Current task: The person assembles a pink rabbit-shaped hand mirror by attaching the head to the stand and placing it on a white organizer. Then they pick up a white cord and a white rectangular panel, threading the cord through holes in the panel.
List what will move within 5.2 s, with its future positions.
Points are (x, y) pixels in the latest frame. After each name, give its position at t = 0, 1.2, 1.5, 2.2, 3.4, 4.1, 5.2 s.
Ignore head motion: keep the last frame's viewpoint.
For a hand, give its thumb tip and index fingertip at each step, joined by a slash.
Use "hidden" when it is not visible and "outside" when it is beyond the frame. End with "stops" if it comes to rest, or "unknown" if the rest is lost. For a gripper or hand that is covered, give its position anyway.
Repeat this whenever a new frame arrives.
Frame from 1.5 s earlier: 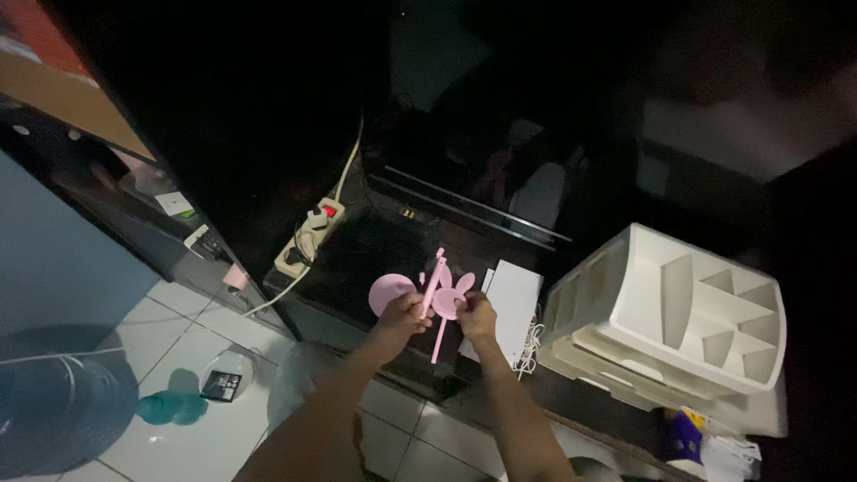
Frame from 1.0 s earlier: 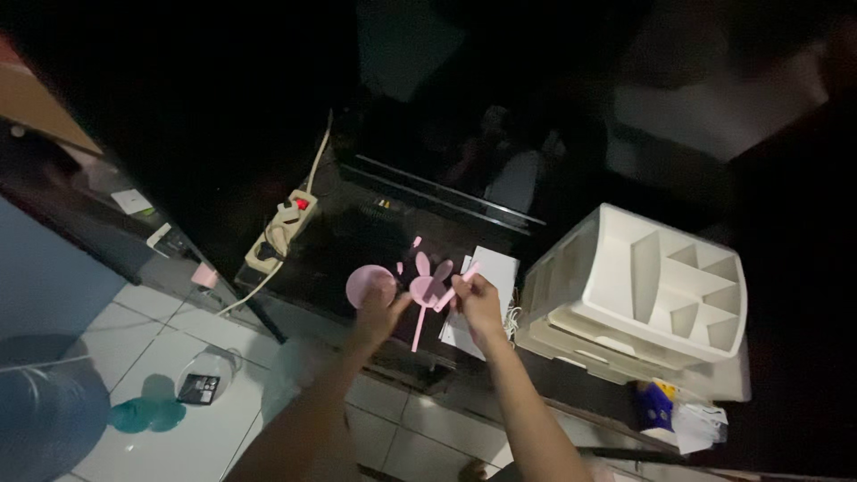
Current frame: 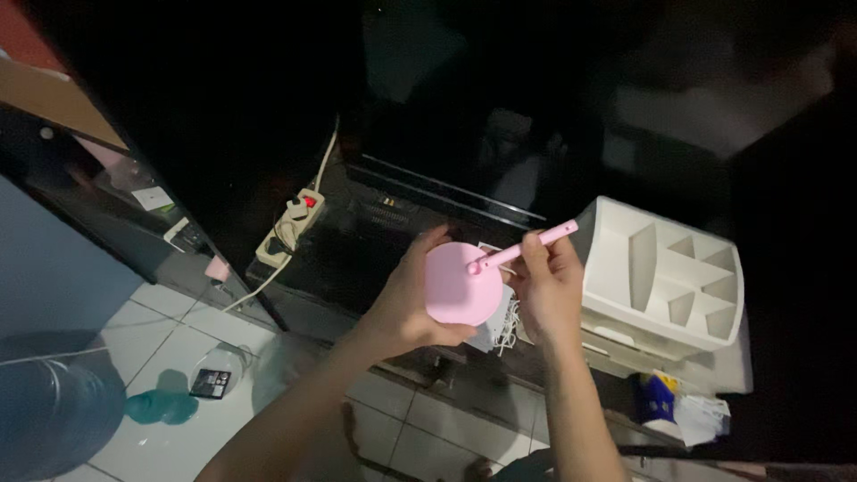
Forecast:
pink round base: (462, 284) (472, 304) (471, 309) (480, 317) (365, 297) (360, 312) (414, 328)
pink stand tube: (528, 245) (547, 265) (547, 280) (530, 285) (384, 244) (388, 263) (448, 275)
pink rabbit-shaped head with rod: (426, 283) (426, 283) (426, 283) (426, 283) (426, 283) (408, 285) (528, 202)
left hand: (471, 336)/(439, 227) (475, 316)/(472, 254) (471, 320)/(464, 260) (474, 323)/(478, 277) (344, 273)/(374, 262) (347, 289)/(375, 278) (428, 321)/(435, 307)
right hand: (534, 233)/(527, 241) (539, 264)/(539, 257) (535, 285)/(536, 272) (517, 294)/(512, 282) (440, 270)/(466, 272) (415, 283)/(412, 295) (567, 193)/(551, 187)

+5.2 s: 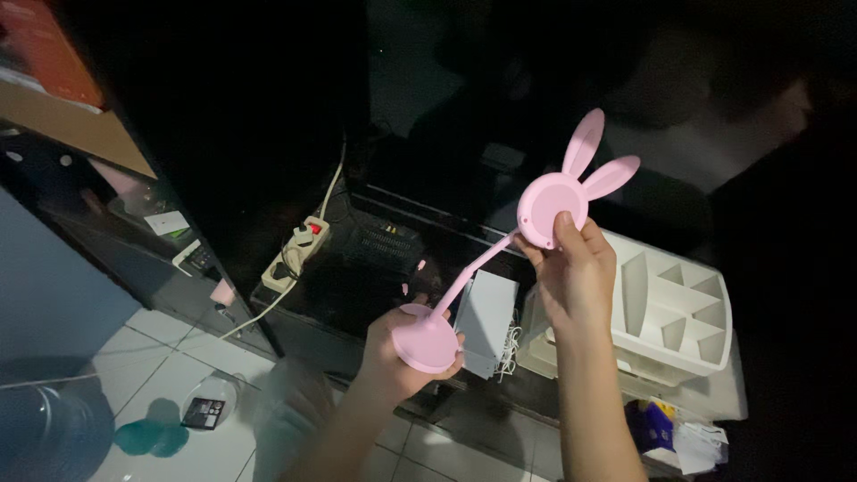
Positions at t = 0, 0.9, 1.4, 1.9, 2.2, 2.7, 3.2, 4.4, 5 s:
pink round base: (424, 340) (407, 333) (436, 357) (444, 338) (436, 335) (430, 324) (422, 305) (396, 361) (430, 365)
pink stand tube: (454, 292) (438, 292) (451, 303) (474, 290) (477, 293) (474, 286) (460, 274) (433, 330) (454, 330)
pink rabbit-shaped head with rod: (552, 210) (595, 229) (615, 230) (602, 206) (658, 210) (666, 222) (664, 247) (694, 310) (603, 307)
left hand: (435, 336)/(441, 324) (405, 324)/(397, 285) (418, 340)/(430, 324) (432, 316)/(448, 300) (427, 317)/(443, 288) (420, 307)/(433, 273) (415, 286)/(430, 261) (395, 347)/(406, 325) (431, 339)/(443, 331)
right hand: (568, 215)/(552, 209) (567, 234)/(553, 220) (532, 238)/(524, 224) (580, 195)/(551, 186) (658, 204)/(627, 195) (652, 212)/(629, 209) (620, 234)/(599, 217) (558, 292)/(549, 273) (523, 282)/(500, 277)

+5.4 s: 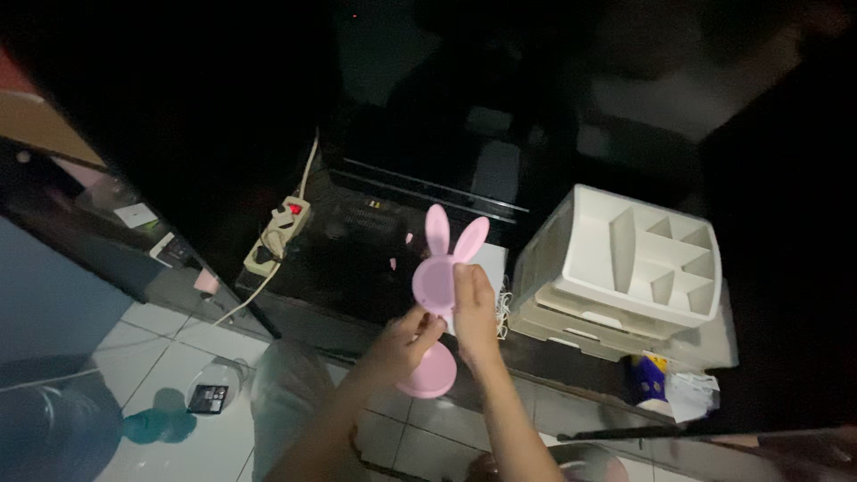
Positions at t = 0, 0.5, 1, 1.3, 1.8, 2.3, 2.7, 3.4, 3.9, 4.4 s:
pink round base: (428, 372) (378, 373) (359, 368) (373, 348) (436, 364) (439, 369) (433, 367) (433, 376) (405, 369) (388, 359)
pink stand tube: (431, 329) (369, 350) (349, 336) (361, 315) (428, 324) (433, 326) (426, 333) (406, 338) (393, 340) (366, 341)
pink rabbit-shaped head with rod: (438, 284) (351, 281) (336, 274) (352, 253) (427, 255) (446, 261) (453, 270) (455, 289) (384, 271) (343, 278)
small pink peg: (392, 264) (392, 264) (392, 264) (411, 267) (458, 277) (463, 297) (463, 303) (457, 318) (406, 291) (367, 296)
left hand: (438, 329)/(439, 319) (347, 291)/(366, 312) (296, 283)/(347, 284) (319, 259)/(363, 267) (388, 259)/(436, 275) (403, 266)/(449, 279) (410, 275)/(448, 301) (416, 295)/(453, 307) (343, 281)/(384, 299) (306, 290)/(348, 287)
right hand: (460, 271)/(446, 282) (436, 281)/(432, 272) (396, 280)/(393, 263) (403, 267)/(404, 263) (468, 282)/(466, 268) (460, 309)/(473, 307) (459, 314)/(471, 311) (453, 327)/(467, 318) (465, 284)/(462, 288) (422, 267)/(415, 240)

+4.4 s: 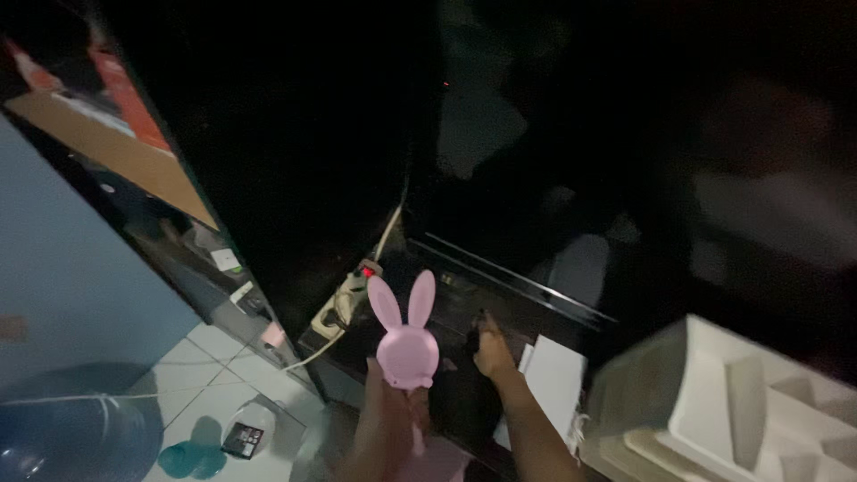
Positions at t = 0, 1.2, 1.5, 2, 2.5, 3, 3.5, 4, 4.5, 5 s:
pink round base: (435, 463) outside outside outside outside outside outside outside outside outside
pink stand tube: (416, 434) hidden hidden hidden hidden hidden outside outside outside outside
pink rabbit-shaped head with rod: (407, 356) (535, 408) (545, 410) (539, 409) (544, 414) (536, 409) (553, 421) (564, 424) (562, 428) (576, 430)
small pink peg: (427, 382) (547, 448) (554, 451) (558, 454) (561, 461) (566, 468) (571, 476) (572, 481) outside (580, 477)
small pink peg: hidden (530, 474) (532, 476) (525, 473) (532, 476) (519, 467) (529, 458) (538, 457) (546, 455) (553, 454)
left hand: (369, 362)/(410, 366) (487, 410)/(536, 436) (496, 406)/(530, 445) (497, 407)/(528, 448) (502, 422)/(516, 475) (492, 405)/(527, 460) (496, 407)/(564, 461) (543, 459)/(565, 447) (540, 452)/(560, 442) (539, 438)/(553, 429)
right hand: (483, 352)/(481, 321) outside/(546, 476) outside/(547, 478) outside/(539, 469) (537, 481)/(539, 475) outside/(534, 473) (578, 461)/(565, 427) (572, 476)/(573, 447) (593, 478)/(574, 443) (600, 454)/(587, 453)

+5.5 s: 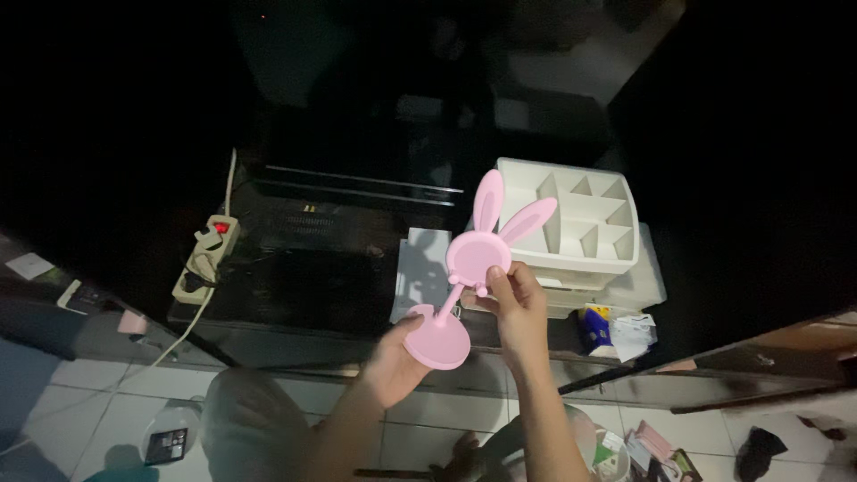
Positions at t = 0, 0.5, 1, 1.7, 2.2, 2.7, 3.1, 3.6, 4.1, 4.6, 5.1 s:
pink round base: (437, 337) (450, 350) (448, 343) (447, 340) (454, 335) (536, 214) (530, 204) (531, 214) (531, 237) (528, 233) (511, 204)
pink stand tube: (449, 304) (460, 317) (461, 302) (460, 294) (466, 292) (562, 184) (543, 183) (540, 188) (536, 208) (549, 217) (541, 210)
pink rabbit-shaped head with rod: (478, 258) (484, 269) (502, 225) (506, 206) (498, 217) (621, 145) (565, 152) (544, 135) (551, 152) (595, 173) (592, 197)
small pink peg: (481, 291) (488, 301) (508, 260) (514, 241) (503, 251) (611, 183) (565, 178) (547, 161) (561, 171) (591, 191) (579, 198)
small pink peg: (454, 278) (460, 289) (476, 249) (481, 230) (473, 242) (581, 168) (541, 169) (524, 157) (538, 168) (576, 183) (572, 190)
left hand: (415, 318)/(430, 311) (430, 339)/(450, 329) (430, 335)/(444, 324) (428, 331)/(444, 320) (436, 325)/(450, 317) (458, 258)/(491, 261) (367, 331)/(403, 332) (381, 361)/(392, 353) (369, 372)/(386, 364) (377, 361)/(390, 360) (383, 362)/(395, 361)
right hand: (495, 270)/(486, 270) (494, 281)/(492, 281) (517, 236)/(513, 237) (524, 216)/(520, 214) (509, 230)/(507, 234) (621, 164)/(615, 154) (573, 165)/(571, 160) (557, 147)/(555, 147) (566, 161)/(558, 164) (599, 188)/(591, 192) (586, 205)/(584, 210)

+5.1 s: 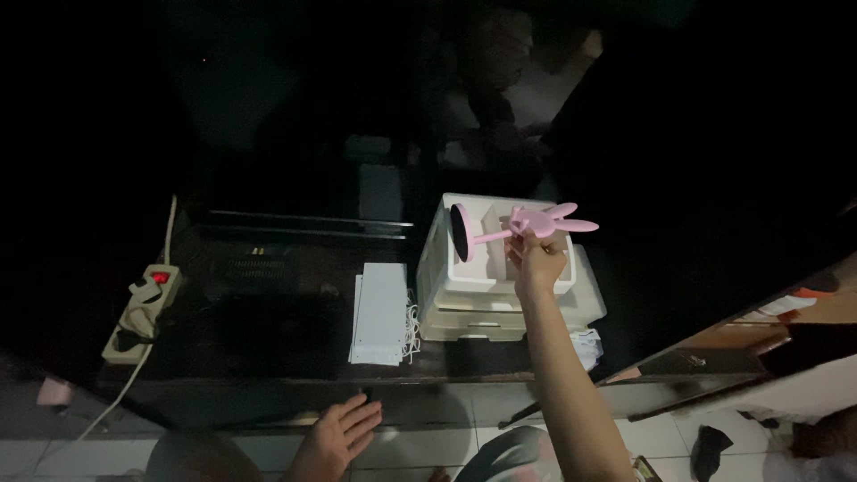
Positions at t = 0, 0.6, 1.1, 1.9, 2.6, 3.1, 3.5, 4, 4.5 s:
pink round base: (462, 233) (455, 219) (469, 209) stops
pink stand tube: (490, 237) (478, 222) (497, 214) stops
pink rabbit-shaped head with rod: (534, 222) (527, 205) stops
stack of white rectangular panels: (380, 313) (380, 313) (380, 313) (380, 313) (380, 313) (363, 311) (332, 327) (279, 356) (282, 355)
white cord: (411, 332) (411, 332) (411, 332) (411, 332) (411, 332) (411, 332) (368, 317) (344, 340) (342, 337)
left hand: (346, 404)/(359, 401) (337, 401)/(359, 402) (347, 404)/(359, 405) (337, 410)/(360, 408) (319, 405)/(332, 397) (355, 348)/(335, 342) (336, 364)/(325, 376) (283, 386)/(281, 394) (292, 379)/(273, 384)
right hand: (530, 230)/(529, 234) (519, 212)/(511, 214) (520, 223)/(515, 220) (447, 290)/(460, 272) (393, 340)/(414, 328) (388, 357)/(397, 345) (361, 373)/(365, 357) (401, 337)/(399, 322) (389, 336)/(391, 325)

